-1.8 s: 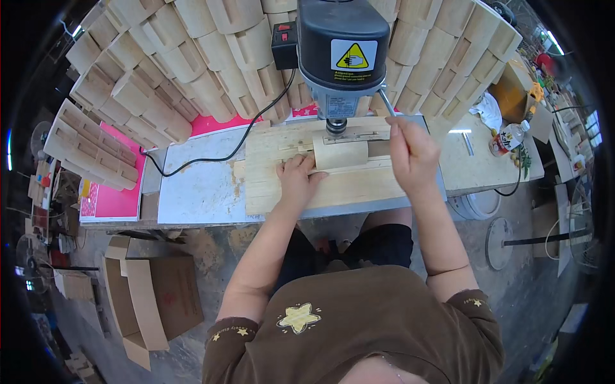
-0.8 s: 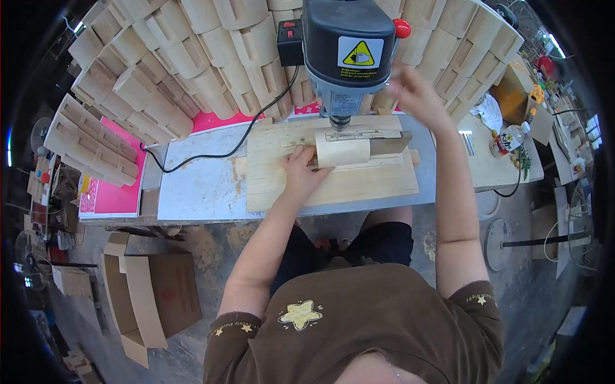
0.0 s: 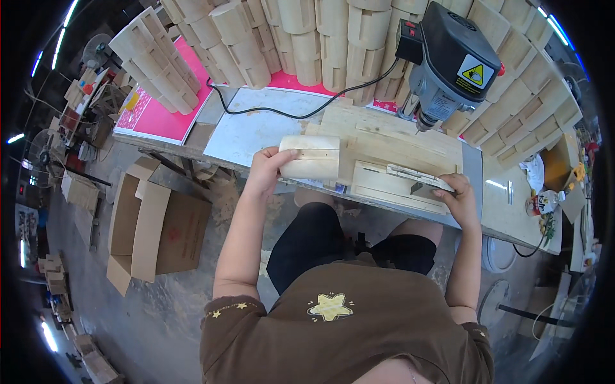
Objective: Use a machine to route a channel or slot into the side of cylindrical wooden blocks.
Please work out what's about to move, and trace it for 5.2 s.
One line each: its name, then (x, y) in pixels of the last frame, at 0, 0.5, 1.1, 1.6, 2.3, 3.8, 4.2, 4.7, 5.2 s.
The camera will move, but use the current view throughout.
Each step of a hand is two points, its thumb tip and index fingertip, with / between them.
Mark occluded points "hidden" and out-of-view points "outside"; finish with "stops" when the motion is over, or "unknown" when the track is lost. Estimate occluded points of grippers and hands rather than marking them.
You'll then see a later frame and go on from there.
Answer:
slotted wooden cylinder: (309, 157) (231, 146) (197, 134) (163, 116) (167, 111) stops
slotted wooden cylinder: hidden hidden hidden hidden outside (338, 152) (360, 168) (368, 175) (397, 173)
wooden jig with guide strip: (404, 186) (413, 188) (422, 189) (425, 192) (420, 192) (420, 188) (413, 186) (418, 187) (425, 184)
left hand: (295, 152)/(297, 153) (255, 157)/(239, 148) (219, 145)/(199, 138) (176, 117)/(161, 124) (149, 83)/(130, 94) (340, 141)/(337, 121) (370, 162)/(370, 148) (383, 161)/(383, 156) (369, 161)/(369, 156)
right hand: (438, 193)/(441, 181) (443, 194)/(444, 183) (451, 198)/(453, 186) (454, 207)/(457, 196) (448, 209)/(452, 201) (445, 202)/(448, 189) (439, 186)/(438, 172) stops

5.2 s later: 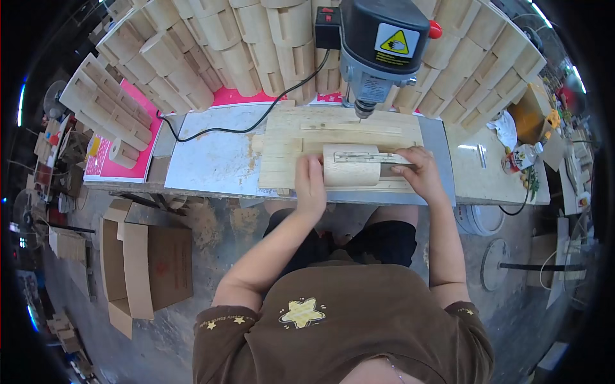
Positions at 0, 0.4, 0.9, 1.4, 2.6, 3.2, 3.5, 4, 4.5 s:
slotted wooden cylinder: (351, 165) (359, 139) (349, 136) (349, 136) (365, 138) (364, 136) (372, 132) (375, 127) (367, 133)
wooden jig with guide strip: (382, 169) (386, 145) (378, 141) (379, 141) (394, 143) (394, 140) (399, 136) (404, 136) (399, 140)
drill press feed lever with red knob: (432, 34) (432, 34) (429, 48) (425, 66) (427, 36) (402, 95) (394, 111) (441, 53) (432, 37)
left hand: (316, 161)/(317, 155) (344, 169)/(331, 140) (328, 163)/(322, 138) (328, 162)/(323, 139) (345, 163)/(339, 139) (346, 162)/(336, 144) (352, 160)/(345, 141) (358, 153)/(353, 129) (350, 150)/(341, 138)
right hand: (396, 170)/(396, 154) (399, 144)/(401, 127) (423, 88)/(435, 64) (443, 45)/(445, 54) (430, 18)/(432, 21) (421, 125)/(417, 115) (413, 128)/(409, 113) (439, 22)/(440, 23) (410, 141)/(410, 124)

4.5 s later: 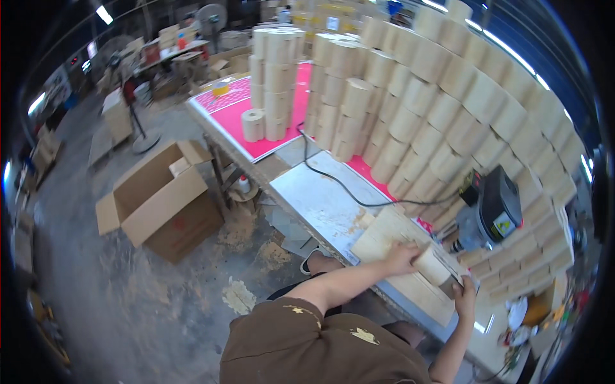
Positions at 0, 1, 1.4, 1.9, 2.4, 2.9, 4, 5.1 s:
slotted wooden cylinder: (433, 265) (394, 266) (419, 278) (425, 263) (419, 258) (418, 257) (427, 268) (431, 267)
wooden jig with guide strip: (450, 282) (422, 295) (432, 294) (440, 278) (434, 274) (433, 274) (442, 282) (446, 282)
drill press feed lever with red knob: (520, 227) (520, 227) (520, 227) (520, 227) (520, 227) (504, 249) (511, 234) (489, 259)
left hand: (416, 269)/(416, 257) (397, 247)/(386, 254) (413, 274)/(402, 271) (402, 277)/(409, 254) (397, 265)/(404, 248) (396, 265)/(403, 248) (406, 274)/(412, 256) (408, 275)/(414, 255)
right hand: (454, 287)/(461, 276) (442, 305)/(447, 296) (440, 302)/(448, 291) (445, 285)/(457, 272) (511, 247)/(524, 237) (506, 248)/(508, 246) (519, 210)/(518, 218) (483, 273)/(481, 270)

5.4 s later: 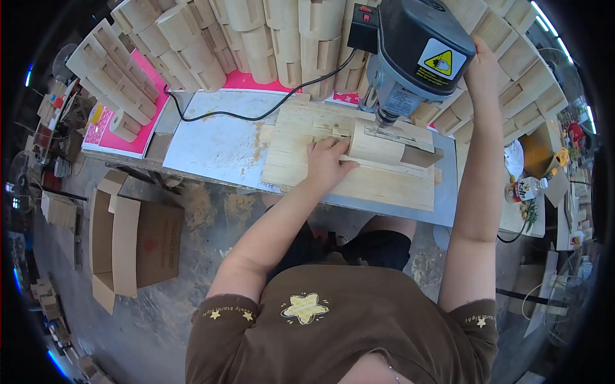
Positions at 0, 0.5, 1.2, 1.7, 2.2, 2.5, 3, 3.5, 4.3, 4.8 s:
slotted wooden cylinder: (377, 143) (365, 147) (310, 187) (362, 186) (368, 143) (356, 142) (355, 142) (352, 143) (373, 145) (371, 147)
wooden jig with guide strip: (406, 155) (395, 158) (367, 197) (393, 196) (396, 153) (385, 150) (386, 151) (383, 151) (401, 155) (399, 154)
drill press feed lever with red knob: (471, 60) (471, 59) (471, 59) (471, 59) (471, 59) (471, 59) (472, 64) (441, 116) (462, 71) (450, 109)
left hand: (354, 166)/(349, 140) (345, 163)/(340, 145) (295, 175)/(286, 189) (337, 204)/(326, 176) (345, 175)/(338, 142) (332, 165)/(329, 138) (333, 166)/(330, 140) (331, 165)/(329, 141) (348, 165)/(345, 141) (348, 165)/(346, 144)
right hand: (465, 39)/(463, 37) (407, 161)/(411, 144) (396, 196)/(400, 182) (400, 196)/(407, 178) (400, 157)/(414, 135) (401, 150)/(416, 127) (469, 41)/(464, 48) (440, 140)/(439, 131) (465, 36)/(466, 47) (456, 116)/(456, 121)

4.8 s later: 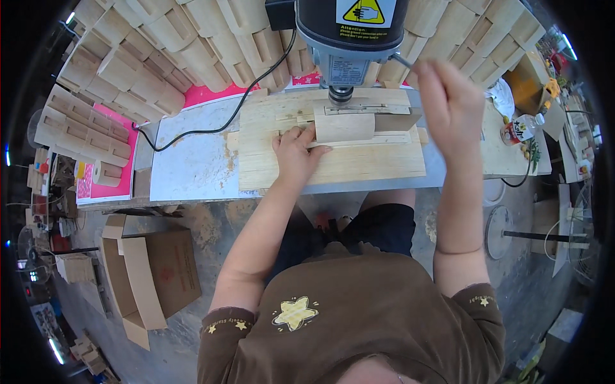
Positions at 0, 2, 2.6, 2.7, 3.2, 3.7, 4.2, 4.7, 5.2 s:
slotted wooden cylinder: (345, 123) (281, 182) (175, 180) (172, 184) (174, 179) (85, 173) (91, 167) stops
slotted wooden cylinder: hidden hidden hidden hidden (93, 59) (93, 59) (93, 59) (93, 59) (80, 64)
wooden jig with guide strip: (377, 123) (347, 178) (353, 173) (352, 169) (363, 171) (364, 170) (366, 171) (360, 171) (352, 172)
left hand: (326, 149)/(317, 128) (255, 172)/(254, 185) (194, 189)/(176, 181) (189, 193)/(171, 184) (188, 193)/(161, 190) (96, 173)/(85, 182) (100, 166)/(86, 176) (84, 88)/(63, 109) (89, 58)/(67, 84)
right hand: (420, 68)/(422, 74) (382, 169)/(383, 152) (392, 169)/(393, 150) (391, 168)/(392, 149) (399, 171)/(399, 151) (403, 174)/(404, 156) (402, 177)/(405, 159) (399, 178)/(402, 159) (390, 177)/(395, 157)

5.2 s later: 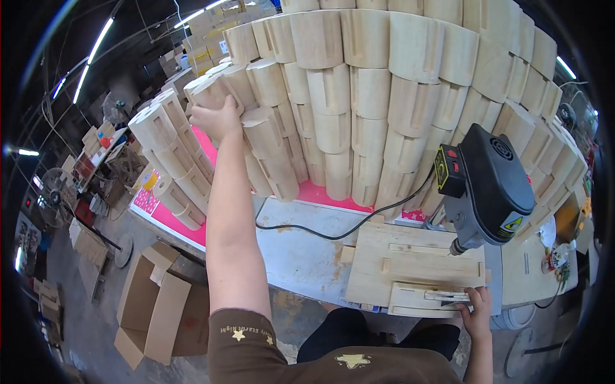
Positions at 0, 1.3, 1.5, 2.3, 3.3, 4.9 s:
slotted wooden cylinder: (211, 94) (399, 291) (421, 286) (419, 256) (417, 254) (443, 251)
wooden jig with guide strip: (432, 300) (443, 296) (451, 293) (447, 264) (444, 262) (470, 258)
drill press feed lever with red knob: hidden (525, 207) (525, 207) (525, 207) (510, 245) (506, 238)
left hand: (231, 98)/(196, 106) (416, 272)/(414, 267) (409, 245)/(411, 245) (409, 279)/(402, 256) (403, 275)/(400, 260) (422, 272)/(417, 264)
right hand: (459, 307)/(468, 292) (460, 291)/(465, 277) (456, 291)/(461, 277) (453, 262)/(460, 245) (511, 243)/(509, 244) (504, 250)/(499, 243)

